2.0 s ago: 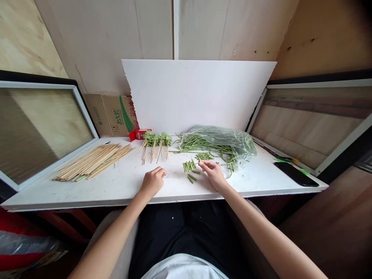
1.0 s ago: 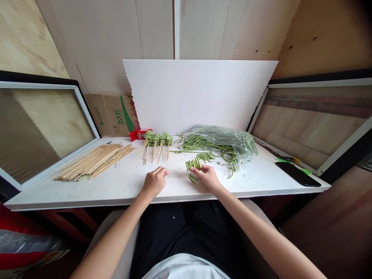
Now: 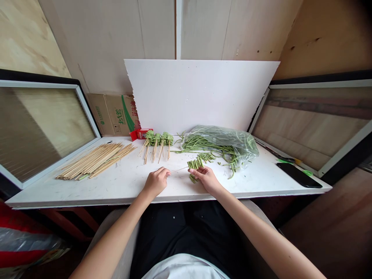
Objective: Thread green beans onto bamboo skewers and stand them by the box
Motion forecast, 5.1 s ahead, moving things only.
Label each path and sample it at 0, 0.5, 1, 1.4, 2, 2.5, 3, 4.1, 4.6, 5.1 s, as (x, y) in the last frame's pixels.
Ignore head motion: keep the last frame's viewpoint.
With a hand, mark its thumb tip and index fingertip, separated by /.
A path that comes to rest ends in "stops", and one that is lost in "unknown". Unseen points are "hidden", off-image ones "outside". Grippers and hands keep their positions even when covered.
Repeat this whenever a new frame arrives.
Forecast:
short green bean piece: (197, 172) (197, 172) (197, 172) (197, 172) (197, 172) (196, 172) (205, 161) stops
right hand: (191, 171)/(191, 171) (190, 171)/(192, 170) (190, 172)/(190, 170) (191, 171)/(190, 169) (199, 167)/(199, 167) (198, 171)/(198, 173) (208, 159)/(206, 159) (207, 162)/(204, 161) (205, 164)/(205, 162) (207, 161)/(204, 162)

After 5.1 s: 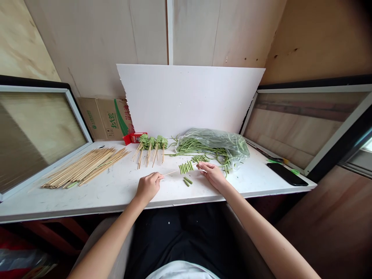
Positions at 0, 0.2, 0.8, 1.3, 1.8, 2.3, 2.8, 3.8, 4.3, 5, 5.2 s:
short green bean piece: (188, 181) (188, 181) (188, 181) (188, 181) (188, 181) (188, 179) (199, 162) (197, 164) stops
right hand: (200, 163)/(198, 164) (200, 164)/(197, 165) (198, 166)/(196, 166) (194, 167)/(194, 170) (199, 164)/(195, 167) (189, 180)/(189, 182) (201, 163)/(199, 161) (199, 164)/(199, 164) stops

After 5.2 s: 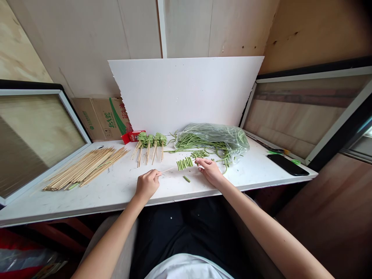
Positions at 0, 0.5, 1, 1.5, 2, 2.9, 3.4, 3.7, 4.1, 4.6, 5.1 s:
short green bean piece: (186, 178) (186, 178) (186, 178) (186, 178) (186, 178) (196, 165) (199, 159) (197, 160) stops

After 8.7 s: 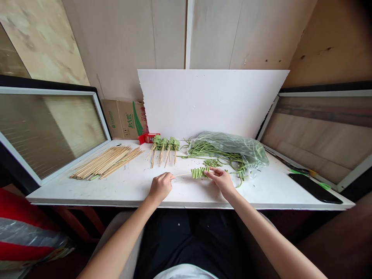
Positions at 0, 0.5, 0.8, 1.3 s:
short green bean piece: (208, 170) (208, 169) (209, 167) (214, 163)
left hand: (167, 179)/(173, 180) (165, 179)/(173, 180) (169, 178)/(174, 181) (180, 187)/(181, 186)
right hand: (205, 171)/(208, 169) (204, 173)/(207, 169) (205, 171)/(208, 168) (210, 167)/(213, 161)

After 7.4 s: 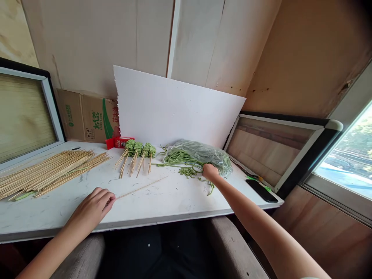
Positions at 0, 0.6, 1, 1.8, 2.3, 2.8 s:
bare bamboo skewer: (139, 188) (140, 189) (140, 189) (143, 187) (125, 195) (125, 195)
long green bean: hidden hidden (201, 154) (202, 152) (201, 153) (204, 147)
left hand: (113, 201)/(113, 203) (113, 201)/(112, 203) (113, 201)/(112, 203) (125, 193)/(125, 194) (186, 164)/(184, 164) (186, 160)/(185, 158)
right hand: (205, 174)/(204, 172) (210, 160)/(210, 159) (207, 149)/(207, 150) (210, 141)/(211, 141) (210, 140)/(211, 140) (217, 135)/(219, 135)

